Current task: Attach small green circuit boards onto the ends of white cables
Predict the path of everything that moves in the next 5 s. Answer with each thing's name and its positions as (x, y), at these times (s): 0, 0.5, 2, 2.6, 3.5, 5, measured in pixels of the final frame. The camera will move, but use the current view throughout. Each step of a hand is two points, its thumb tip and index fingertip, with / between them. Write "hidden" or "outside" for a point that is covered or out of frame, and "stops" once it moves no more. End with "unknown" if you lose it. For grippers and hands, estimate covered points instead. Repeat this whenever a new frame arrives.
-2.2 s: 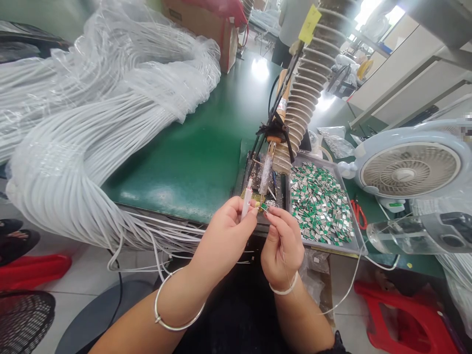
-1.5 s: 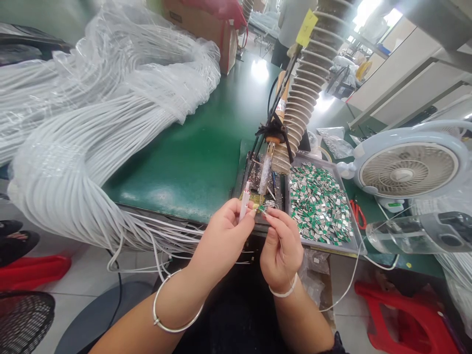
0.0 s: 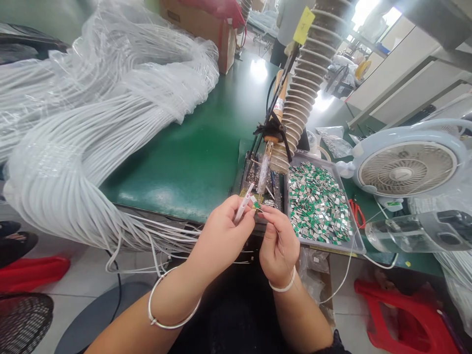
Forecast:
bunch of white cable ends: (242, 207) (242, 206) (228, 228) (242, 226) (242, 222) (241, 215)
small green circuit board: hidden hidden hidden (290, 216) (266, 224) (261, 214)
thin solder wire: (347, 273) (350, 278) (325, 279) (360, 333) (348, 317) (349, 291)
left hand: (254, 209)/(249, 220) (255, 207)/(255, 213) (243, 224)/(245, 233) (243, 237)/(250, 233) (254, 224)/(256, 225) (259, 215)/(259, 215)
right hand: (269, 226)/(261, 216) (269, 225)/(262, 214) (298, 216)/(294, 213) (297, 220)/(291, 220) (274, 230)/(269, 228) (273, 237)/(269, 225)

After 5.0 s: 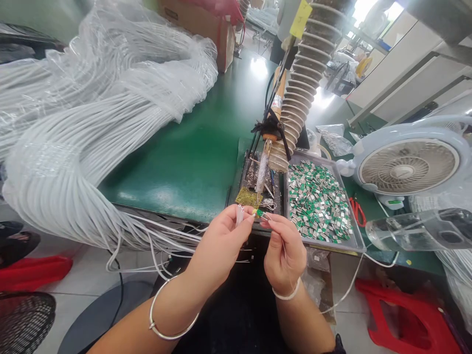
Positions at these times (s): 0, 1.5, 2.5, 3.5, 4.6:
thin solder wire: (348, 290) (350, 283) (346, 274) (351, 309) (347, 271)
left hand: (257, 214)/(258, 214) (256, 205)/(256, 205) (258, 205)/(256, 206) (255, 221)/(252, 226) (255, 210)/(253, 216)
right hand: (273, 236)/(268, 224) (270, 225)/(263, 213) (268, 223)/(261, 211) (270, 225)/(261, 219) (269, 224)/(261, 216)

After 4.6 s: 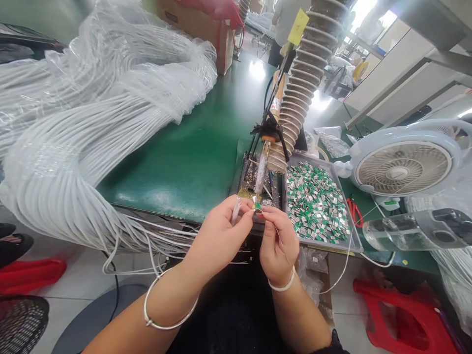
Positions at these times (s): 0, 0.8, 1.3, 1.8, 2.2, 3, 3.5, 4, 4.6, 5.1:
bunch of white cable ends: (236, 210) (234, 207) (232, 219) (227, 226) (229, 225) (230, 227) (232, 226) (235, 222) (236, 230) (236, 232)
small green circuit board: (257, 206) (255, 202) (253, 210) (274, 249) hidden hidden hidden hidden hidden hidden
small green circuit board: hidden hidden hidden hidden hidden hidden (305, 207) (263, 221) (258, 221) (257, 222)
thin solder wire: (344, 270) (343, 267) (346, 276) (360, 330) (341, 296) (339, 302) (347, 314) (340, 314) stops
left hand: (254, 210)/(252, 217) (252, 207)/(249, 216) (250, 217)/(248, 224) (240, 220)/(248, 227) (244, 221)/(246, 229) (244, 224)/(247, 233) (242, 224)/(248, 227) (248, 220)/(248, 225) (252, 223)/(248, 232) (252, 226)/(249, 235)
right hand: (267, 224)/(260, 216) (265, 221)/(257, 212) (265, 231)/(257, 222) (300, 224)/(292, 217) (295, 216)/(289, 211) (297, 211)/(291, 209) (307, 210)/(301, 211) (270, 227)/(267, 226) (265, 227)/(263, 225) (263, 227)/(261, 227)

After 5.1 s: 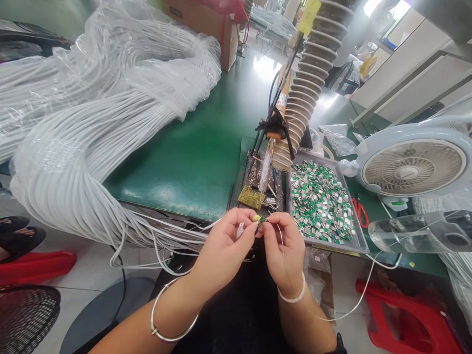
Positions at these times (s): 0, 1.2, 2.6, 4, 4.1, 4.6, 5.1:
bunch of white cable ends: (240, 230) (237, 223) (241, 210) (236, 219) (237, 219) (241, 222) (240, 222)
small green circuit board: (261, 220) (260, 214) (263, 204) (258, 212) stops
thin solder wire: (345, 315) (345, 308) (343, 262) (350, 283) (352, 285) (350, 286) (347, 297)
left hand: (256, 224)/(253, 233) (252, 216)/(249, 226) (257, 204)/(253, 211) (257, 217)/(254, 224) stops
right hand: (267, 225)/(265, 225) (273, 228)/(266, 214) (270, 220)/(264, 212) (269, 225)/(260, 217) (270, 225)/(263, 215) (268, 220)/(260, 216) (265, 221)/(258, 223)

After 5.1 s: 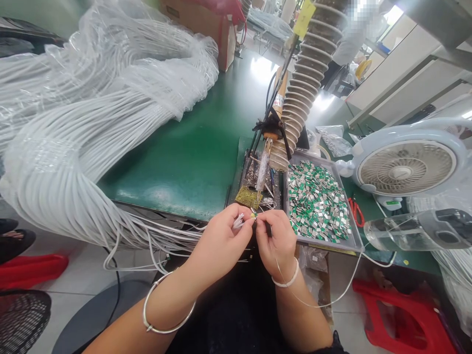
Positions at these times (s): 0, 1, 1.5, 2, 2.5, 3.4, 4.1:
bunch of white cable ends: (237, 222) (237, 215) (238, 210) (237, 209) (236, 210) (233, 233) (240, 225)
small green circuit board: (254, 212) (255, 204) (256, 200) (255, 198) (256, 198) (260, 225) hidden
thin solder wire: (342, 295) (345, 268) (346, 270) (347, 269) (347, 270) (352, 288) (343, 295)
left hand: (254, 219)/(252, 223) (251, 213)/(249, 218) (254, 207)/(250, 213) (254, 206)/(250, 213) (252, 206)/(250, 212) (246, 226)/(253, 232) (249, 226)/(251, 227)
right hand: (262, 221)/(255, 223) (267, 225)/(262, 217) (268, 220)/(262, 212) (268, 219)/(262, 210) (267, 220)/(260, 210) (273, 236)/(267, 229) (298, 215)/(292, 213)

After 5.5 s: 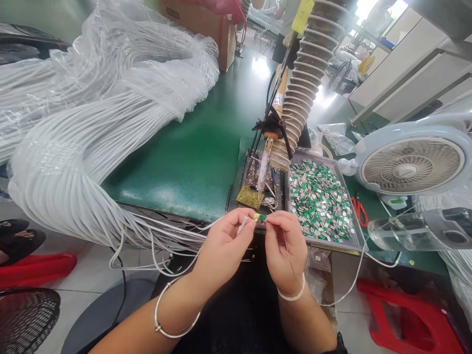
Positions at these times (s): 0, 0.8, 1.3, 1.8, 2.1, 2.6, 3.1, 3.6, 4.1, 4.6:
bunch of white cable ends: (242, 225) (239, 221) (241, 213) (239, 209) (239, 209) (239, 209) (242, 217) (239, 224) (239, 222) (240, 214)
small green circuit board: (262, 218) (258, 214) (261, 208) (261, 204) (262, 203) (261, 203) (260, 212) (259, 217) (256, 209) (257, 203)
thin solder wire: (350, 290) (349, 301) (350, 272) (347, 265) (348, 269) (348, 266) (351, 281) (350, 285) (352, 279) (349, 263)
left hand: (257, 221)/(255, 232) (255, 216)/(255, 217) (256, 210)/(254, 216) (256, 205)/(253, 209) (257, 203)/(256, 207) (256, 205)/(258, 206) (256, 214)/(250, 222) (254, 219)/(257, 224) (255, 216)/(252, 223) (255, 209)/(253, 215)
right hand: (270, 226)/(266, 221) (274, 236)/(271, 221) (271, 227)/(264, 215) (269, 220)/(263, 210) (269, 220)/(263, 210) (268, 221)/(262, 209) (275, 224)/(267, 211) (268, 222)/(260, 218) (275, 225)/(269, 215) (268, 223)/(261, 214)

